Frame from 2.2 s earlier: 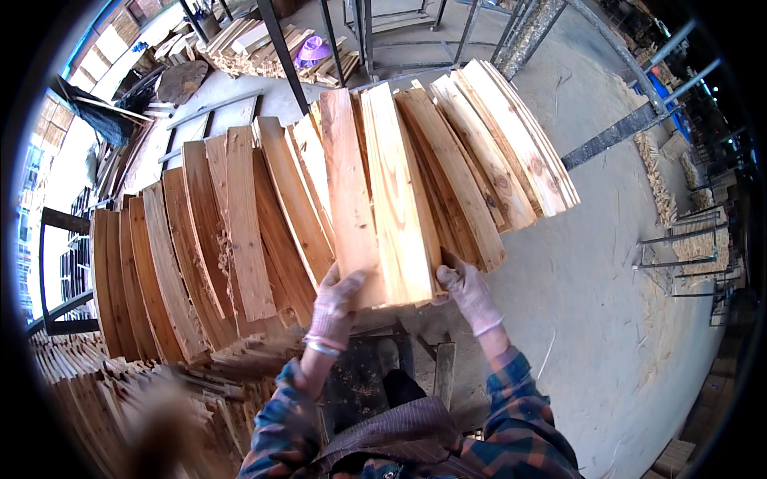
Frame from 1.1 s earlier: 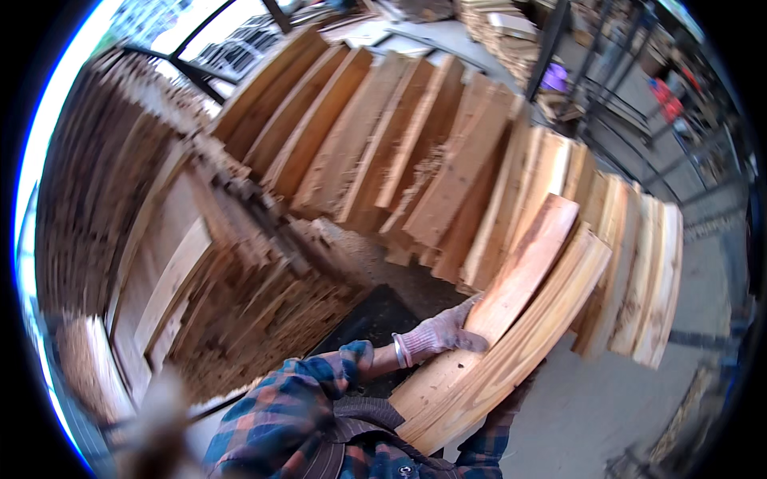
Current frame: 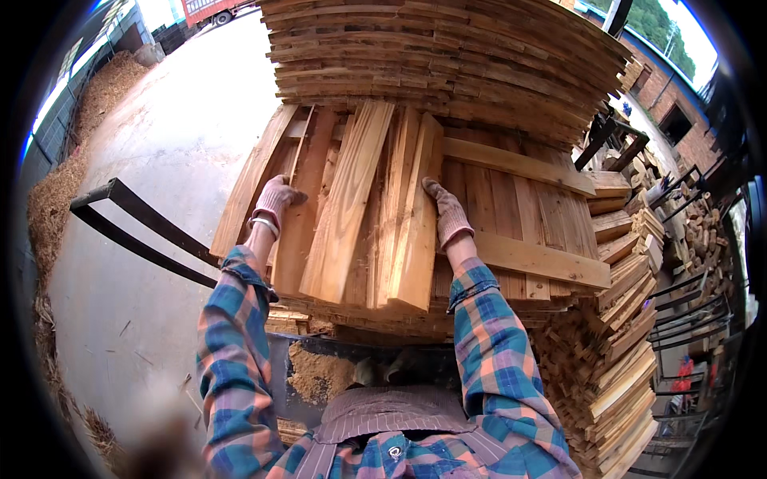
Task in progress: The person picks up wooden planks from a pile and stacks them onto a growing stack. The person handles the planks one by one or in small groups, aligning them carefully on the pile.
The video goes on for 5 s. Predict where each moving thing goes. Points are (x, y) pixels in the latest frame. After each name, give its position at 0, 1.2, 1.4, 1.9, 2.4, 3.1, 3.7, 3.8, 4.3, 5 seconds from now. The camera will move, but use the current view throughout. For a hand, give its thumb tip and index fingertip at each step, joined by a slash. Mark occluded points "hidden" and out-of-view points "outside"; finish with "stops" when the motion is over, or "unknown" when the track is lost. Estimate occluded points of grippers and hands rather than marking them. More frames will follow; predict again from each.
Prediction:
bundle of wooden planks: (366, 204) (510, 210) (510, 200) stops
light wooden plank: (350, 198) (437, 200) (370, 174) (289, 188) (275, 181) (281, 184) stops
pair of knotty wooden planks: hidden (457, 197) (457, 197) (450, 205) (411, 216) (381, 197) (381, 197) (396, 210) (389, 213) (381, 214)
left hand: (298, 193)/(294, 181) (445, 215)/(419, 171) (376, 186)/(350, 146) (297, 196)/(284, 168) (291, 193)/(285, 175) (256, 189)/(239, 182) (255, 188)/(251, 186) (261, 188)/(251, 182) (253, 187)/(250, 178) (240, 192)/(244, 180)
right hand: (420, 182)/(414, 181) (514, 200)/(533, 165) (484, 211)/(497, 169) (461, 189)/(488, 178) (446, 203)/(465, 191) (350, 191)/(363, 169) (404, 201)/(429, 174) (434, 214)/(458, 194) (430, 202)/(439, 188) (410, 212)/(422, 194)

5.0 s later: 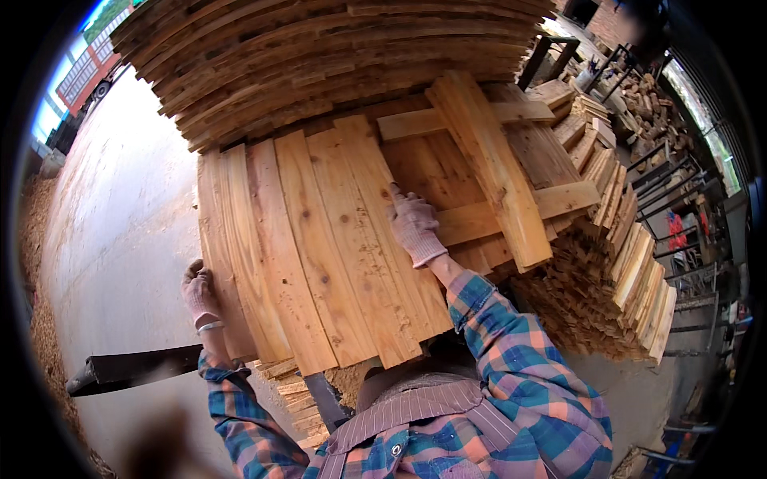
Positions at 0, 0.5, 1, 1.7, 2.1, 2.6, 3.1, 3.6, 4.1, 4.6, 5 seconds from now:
bundle of wooden planks: (494, 162) (496, 168) (546, 147) (509, 150) (545, 155) (479, 177) (495, 182) (443, 162) stops
pair of knotty wooden planks: (369, 239) (387, 230) (387, 230) (387, 230) (387, 230) (387, 230) hidden hidden hidden hidden hidden
left hand: (199, 279)/(194, 264) (377, 211)/(346, 182) (501, 193)/(481, 155) (373, 216)/(345, 200) (378, 215)/(352, 195) (374, 217)/(345, 201) (382, 217)/(358, 199) (514, 233)/(505, 204) (604, 295)/(594, 287) (613, 301)/(611, 301) (628, 294)/(622, 291)
right hand: (384, 211)/(387, 187) (484, 159)/(498, 120) (533, 153)/(546, 127) (496, 163)/(504, 141) (530, 149)/(531, 133) (464, 160)/(460, 160) (485, 161)/(492, 160) (566, 311)/(564, 312) (617, 333)/(609, 334) (621, 320)/(614, 321) (626, 319)/(616, 316)

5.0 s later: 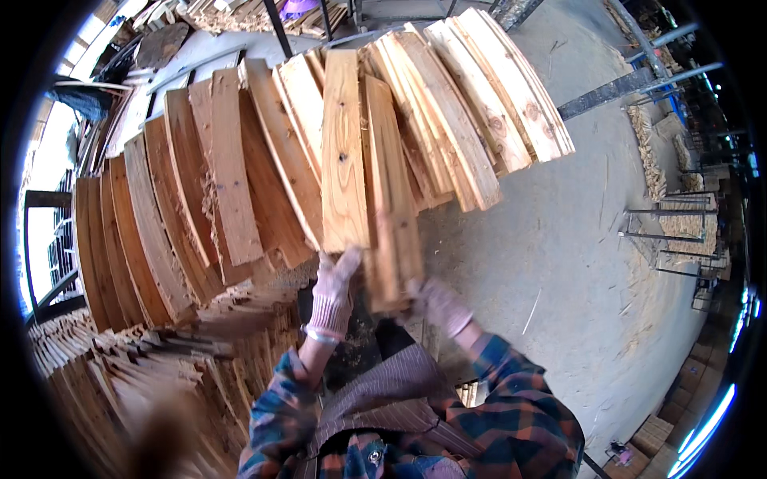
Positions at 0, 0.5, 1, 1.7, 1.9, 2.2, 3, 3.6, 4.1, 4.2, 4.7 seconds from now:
bundle of pale wooden planks: (389, 192) (365, 221) (251, 330) (139, 400) (142, 400) (148, 403) (153, 427) (129, 412) (127, 383) (125, 373) (125, 409)
knotty wooden plank: (343, 150) (337, 151) (226, 295) (161, 456) stops
left hand: (358, 258)/(353, 243) (331, 222)/(320, 216) (285, 387)/(280, 360) outside (182, 459)/(169, 460) (187, 455)/(172, 456) (186, 452)/(169, 453) (186, 453)/(170, 454) (193, 455)/(175, 457) (188, 450)/(169, 451) (188, 475)/(170, 465)
right hand: (411, 281)/(397, 274) (389, 220)/(381, 222) (293, 327)/(291, 299) (147, 418)/(114, 394) (139, 417)/(114, 390) (136, 411)/(123, 386) (151, 428)/(145, 413) (139, 416)/(114, 389) (122, 377)/(121, 373) (118, 364)/(116, 359) (300, 345)/(302, 335)

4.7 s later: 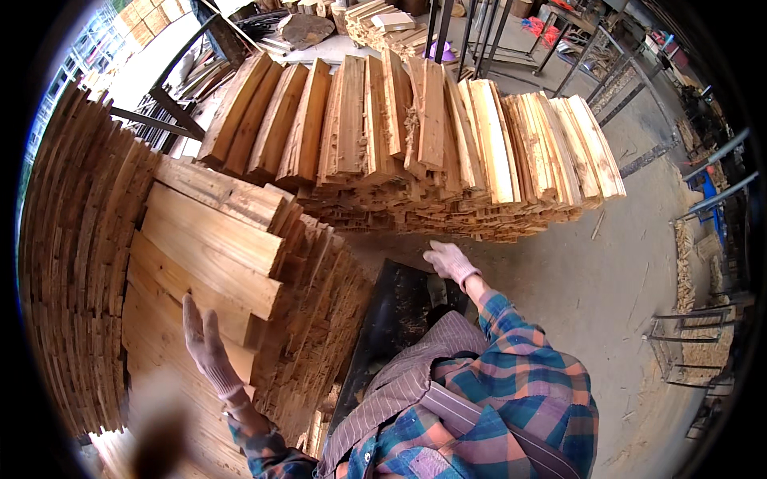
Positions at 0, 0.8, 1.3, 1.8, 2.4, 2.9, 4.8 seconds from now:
long pale wooden plank: (464, 134) (464, 134) (464, 134) (464, 134) (459, 125) (446, 161) (255, 434)
left hand: (217, 312)/(193, 296) (357, 167)/(359, 174) (367, 184)/(352, 188) (438, 211)/(425, 211) (474, 165)/(453, 147) (454, 244)/(435, 225) (268, 469)/outside
right hand: (424, 252)/(424, 250) (407, 198)/(401, 204) (401, 184)/(392, 189) (480, 195)/(463, 207) (470, 189)/(464, 188) (455, 171)/(450, 179) (260, 465)/(251, 477)

